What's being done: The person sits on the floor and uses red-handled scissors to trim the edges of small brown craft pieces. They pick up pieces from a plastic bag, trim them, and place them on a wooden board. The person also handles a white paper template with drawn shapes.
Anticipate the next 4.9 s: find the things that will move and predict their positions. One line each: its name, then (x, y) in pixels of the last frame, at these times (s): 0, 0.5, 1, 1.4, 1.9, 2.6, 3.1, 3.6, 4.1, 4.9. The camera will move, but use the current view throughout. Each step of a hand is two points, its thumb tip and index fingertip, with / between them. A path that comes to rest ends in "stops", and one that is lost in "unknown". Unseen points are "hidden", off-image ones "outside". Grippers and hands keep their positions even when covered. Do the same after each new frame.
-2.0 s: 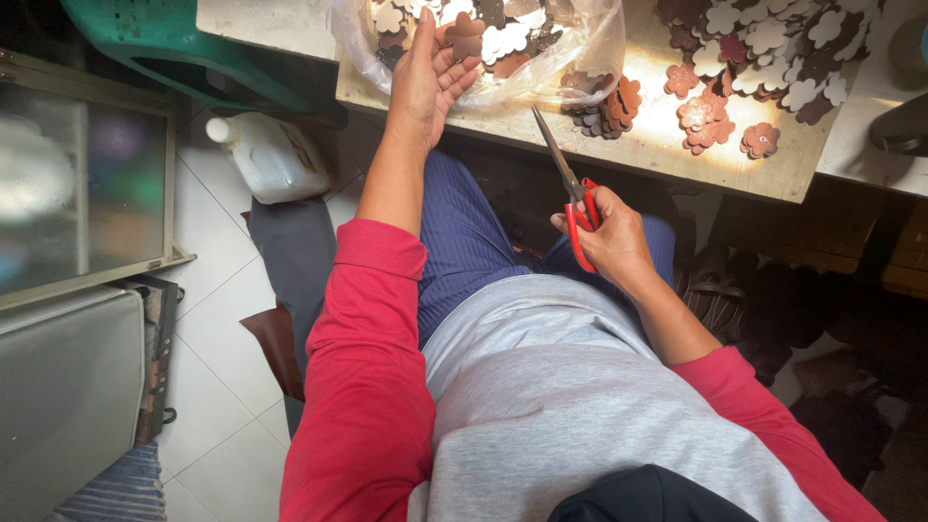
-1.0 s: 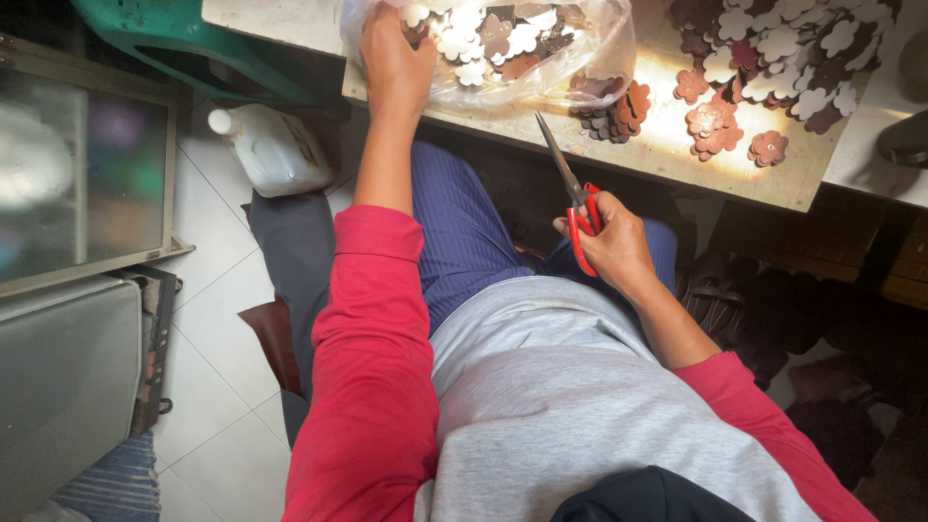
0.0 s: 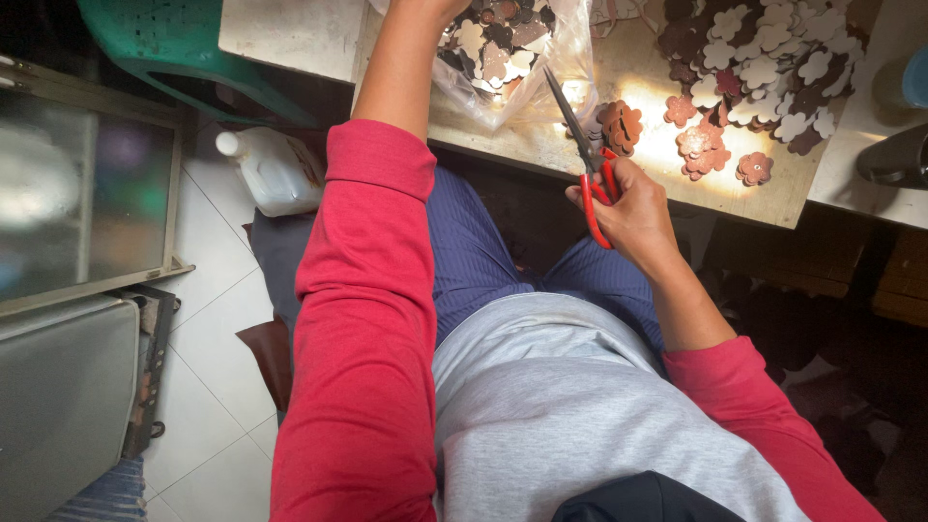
red-handled scissors: (590, 157) (594, 200) (590, 209) (606, 223) (613, 230) (624, 252) (655, 258) (674, 197) (660, 155) (661, 170)
clear plastic bag of flower cutouts: (505, 55) (487, 48) (499, 6) outside outside stops
left hand: (467, 25)/(465, 12) (490, 129)/(491, 78) outside outside unknown
right hand: (571, 193)/(606, 197) (575, 228)/(607, 235) (572, 235)/(596, 236) (585, 245)/(609, 249) (592, 254)/(615, 259) (603, 275)/(624, 277) (631, 276)/(652, 276) (652, 209)/(684, 206) (663, 165)/(683, 162) (659, 166)/(677, 181)

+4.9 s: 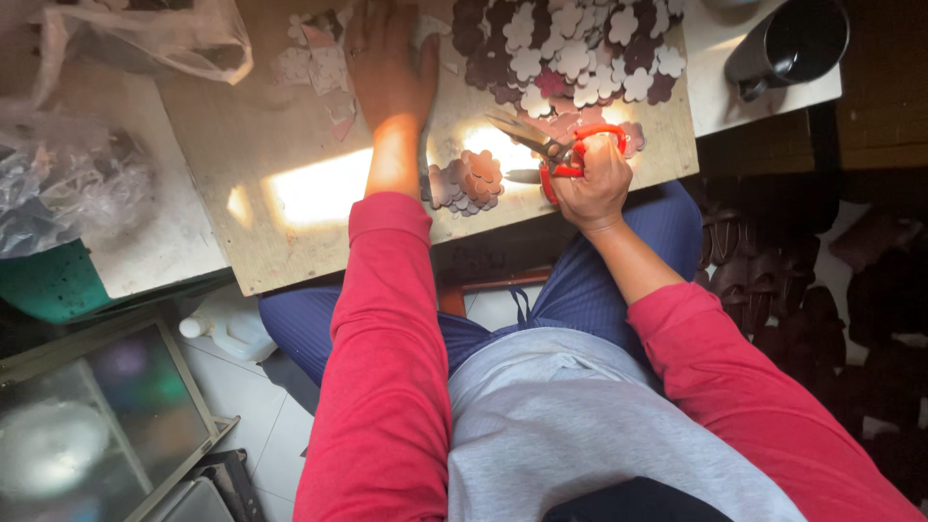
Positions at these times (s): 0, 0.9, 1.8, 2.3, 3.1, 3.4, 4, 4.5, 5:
red-handled scissors: (555, 154) (524, 156) (524, 155) (541, 152) (554, 135) (563, 116) (555, 166) (595, 173) (564, 227)
white piece with drawn flower outline: (432, 30) hidden hidden hidden hidden hidden (495, 184) (529, 245) (507, 250)
left hand: (431, 40)/(410, 10) (393, 36)/(378, 6) (394, 34)/(377, 15) (409, 39)/(383, 17) (421, 33)/(404, 20) (394, 23)/(383, 13) (488, 179)/(475, 152) (512, 240)/(504, 207) (500, 236)/(496, 217)
right hand: (553, 150)/(575, 158) (527, 162)/(554, 154) (531, 159)/(555, 151) (545, 156)/(567, 151) (558, 142)/(572, 133) (546, 137)/(572, 121) (519, 199)/(533, 188) (546, 216)/(565, 191) (549, 275)/(550, 246)

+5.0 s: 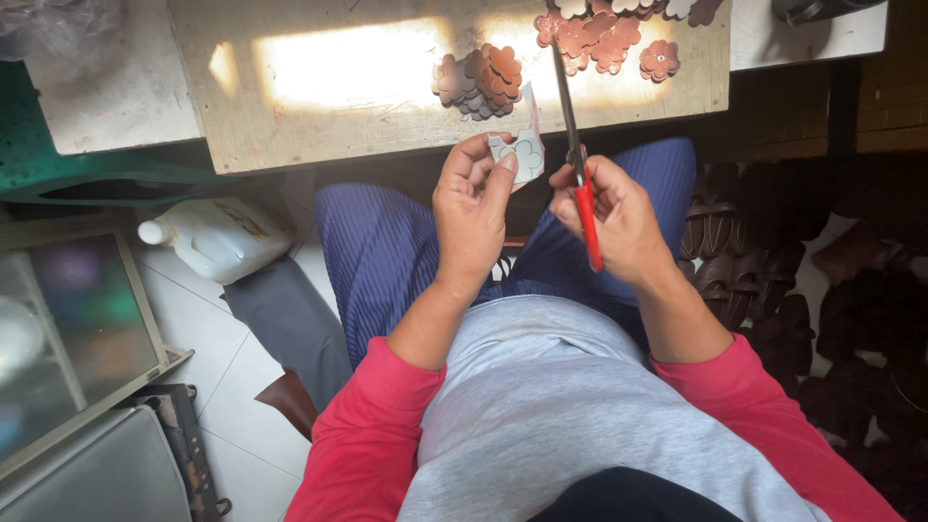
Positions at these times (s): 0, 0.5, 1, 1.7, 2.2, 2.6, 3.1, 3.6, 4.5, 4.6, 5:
red-handled scissors: (577, 160) (558, 211) (555, 211) (555, 214) (551, 219) (553, 215) (558, 215) (558, 216) (550, 228) (549, 229) (552, 219)
white piece with drawn flower outline: (521, 154) (525, 159) (525, 161) (522, 162) (511, 162) (514, 160) (528, 166) stops
left hand: (509, 158)/(507, 138) (524, 168)/(511, 143) (520, 172)/(508, 149) (519, 175)/(507, 153) (510, 173)/(496, 145) (520, 177)/(501, 145) (533, 187)/(514, 149) (528, 187)/(507, 145) (505, 178)/(486, 140) (506, 178)/(487, 140) (517, 182)/(507, 152)
right hand: (553, 209)/(558, 181) (553, 257)/(535, 239) (560, 252)/(533, 245) (562, 253)/(546, 259) (553, 255)/(555, 268) (550, 255)/(550, 262) (567, 256)/(548, 254) (560, 257)/(557, 262) (551, 263)/(561, 273) (551, 263)/(560, 273) (555, 254)/(548, 261)

